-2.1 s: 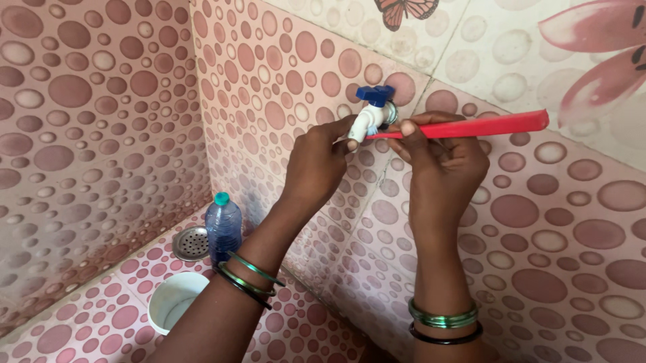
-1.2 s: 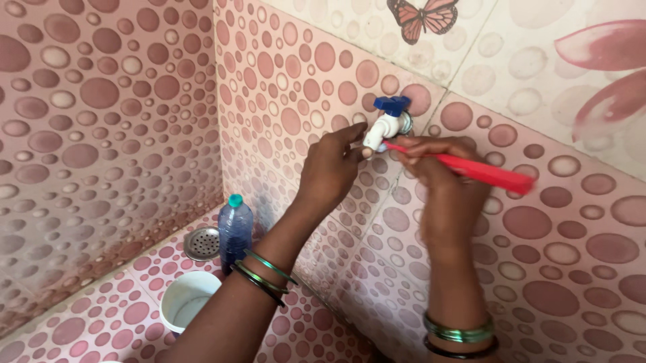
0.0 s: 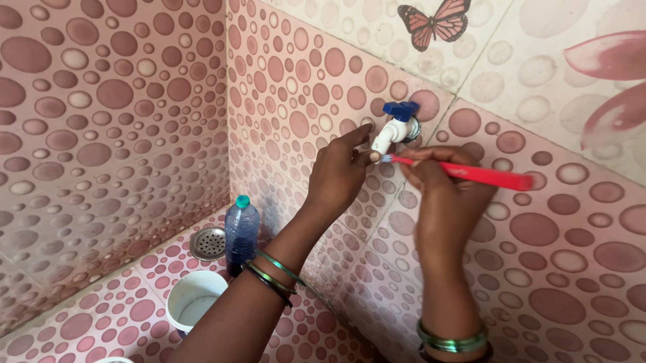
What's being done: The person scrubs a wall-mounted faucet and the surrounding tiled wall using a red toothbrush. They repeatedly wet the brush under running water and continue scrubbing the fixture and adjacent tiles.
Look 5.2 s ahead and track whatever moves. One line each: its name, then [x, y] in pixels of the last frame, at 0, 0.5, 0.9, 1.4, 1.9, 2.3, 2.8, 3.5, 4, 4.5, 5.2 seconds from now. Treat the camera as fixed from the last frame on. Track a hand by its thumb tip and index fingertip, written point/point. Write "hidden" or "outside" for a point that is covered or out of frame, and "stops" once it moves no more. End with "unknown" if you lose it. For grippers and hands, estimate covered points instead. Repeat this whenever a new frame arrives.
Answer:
red toothbrush: [456, 169] [469, 171] [467, 171] [450, 170] [467, 165] [448, 178] [441, 194] [372, 200] [342, 214] [328, 216] [325, 189]
left hand: [370, 155]/[370, 124] [374, 156]/[370, 127] [373, 156]/[371, 126] [374, 156]/[371, 127] [374, 155]/[371, 126] [360, 151]/[362, 136] [343, 158]/[347, 151] [357, 179]/[364, 197] [346, 185]/[357, 187] [348, 191]/[362, 185] [340, 190]/[353, 175]
right hand: [429, 159]/[426, 156] [429, 160]/[426, 159] [427, 161]/[424, 158] [421, 159]/[417, 157] [424, 158]/[421, 154] [438, 165]/[432, 171] [427, 174]/[430, 173] [354, 176]/[361, 179] [368, 245]/[343, 199] [461, 133]/[466, 79] [456, 135]/[465, 88]

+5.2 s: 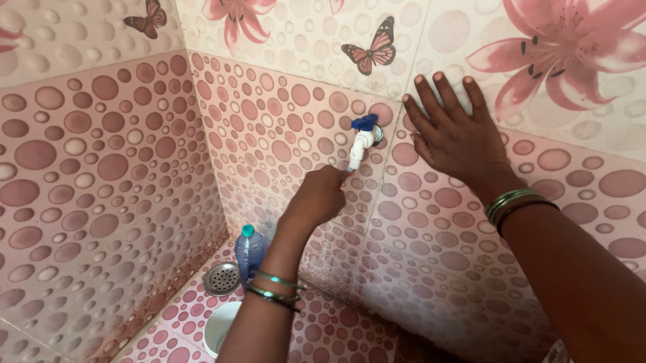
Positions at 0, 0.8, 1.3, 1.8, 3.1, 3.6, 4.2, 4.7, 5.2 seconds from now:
red toothbrush: [327, 196] [327, 195] [322, 204] [317, 199] [339, 198] [339, 203] [342, 194] [341, 195] [337, 196]
left hand: [339, 193]/[346, 179] [336, 194]/[342, 177] [340, 195]/[345, 180] [330, 194]/[337, 175] [340, 190]/[346, 200] [343, 189]/[351, 197] [343, 184]/[352, 193] [346, 184]/[350, 190] [344, 184]/[346, 187]

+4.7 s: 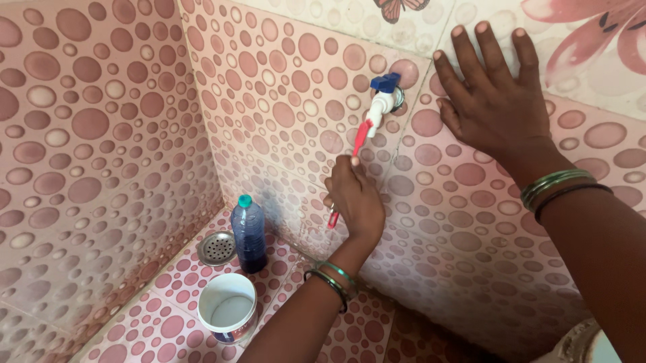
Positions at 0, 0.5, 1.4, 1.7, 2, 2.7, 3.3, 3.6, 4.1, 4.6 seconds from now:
red toothbrush: [350, 172] [346, 174] [358, 169] [316, 162] [383, 175] [376, 177] [325, 144] [274, 136] [293, 133] [303, 135]
left hand: [357, 160]/[361, 167] [355, 160]/[356, 164] [365, 166]/[367, 161] [330, 154]/[333, 149] [387, 174]/[389, 165] [375, 169]/[379, 169] [347, 151]/[350, 144] [308, 138]/[312, 129] [320, 138]/[323, 134] [327, 142]/[331, 136]

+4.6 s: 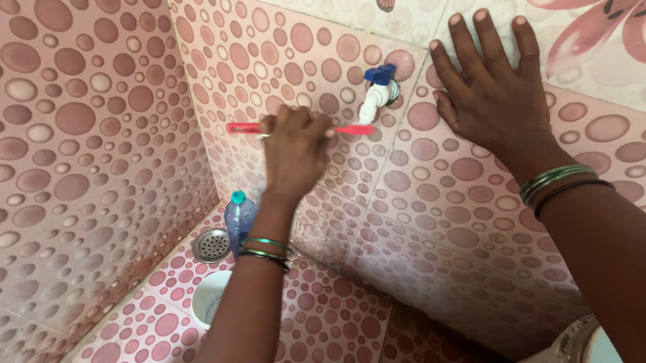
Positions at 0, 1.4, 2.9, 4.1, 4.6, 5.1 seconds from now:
red toothbrush: [299, 129] [254, 132] [307, 127] [313, 157] [290, 156] [311, 155]
left hand: [324, 136]/[327, 130] [290, 129]/[289, 128] [332, 137]/[333, 132] [342, 141]/[341, 141] [318, 141]/[317, 137] [338, 140]/[337, 138]

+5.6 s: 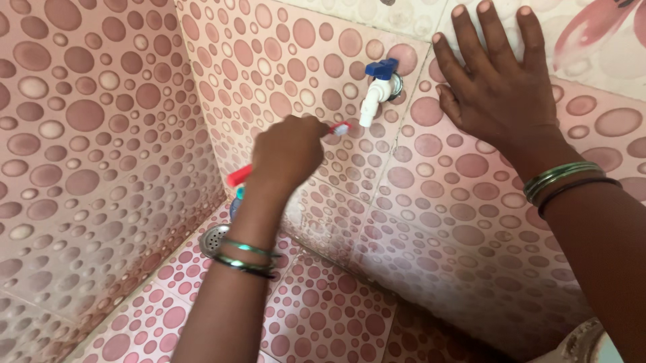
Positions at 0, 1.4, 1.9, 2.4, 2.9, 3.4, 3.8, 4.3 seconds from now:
red toothbrush: [291, 151] [303, 147] [301, 155] [306, 142] [294, 152] [311, 143] [296, 149] [309, 145]
left hand: [314, 141]/[330, 132] [332, 132]/[336, 125] [322, 143]/[342, 135] [327, 131]/[346, 115] [318, 142]/[340, 134] [336, 133]/[353, 116] [321, 141]/[341, 131] [334, 135]/[351, 120]

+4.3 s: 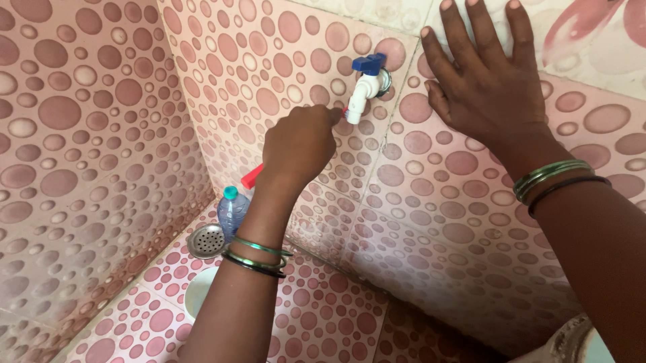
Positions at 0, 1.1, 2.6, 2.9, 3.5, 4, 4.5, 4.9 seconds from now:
red toothbrush: [297, 144] [282, 151] [297, 148] [281, 138] [289, 126] [363, 147] [456, 124] [452, 126]
left hand: [322, 134]/[340, 117] [310, 139]/[329, 126] [319, 136]/[339, 123] [301, 130]/[326, 115] [294, 129]/[302, 126] [344, 139]/[346, 142] [354, 133]/[351, 112] [362, 130]/[356, 113]
right hand: [432, 77]/[437, 35] [433, 77]/[433, 32] [436, 75]/[435, 29] [435, 76]/[433, 29] [426, 81]/[431, 48] [383, 166]/[373, 152] [453, 126]/[462, 134] [452, 122]/[460, 135]

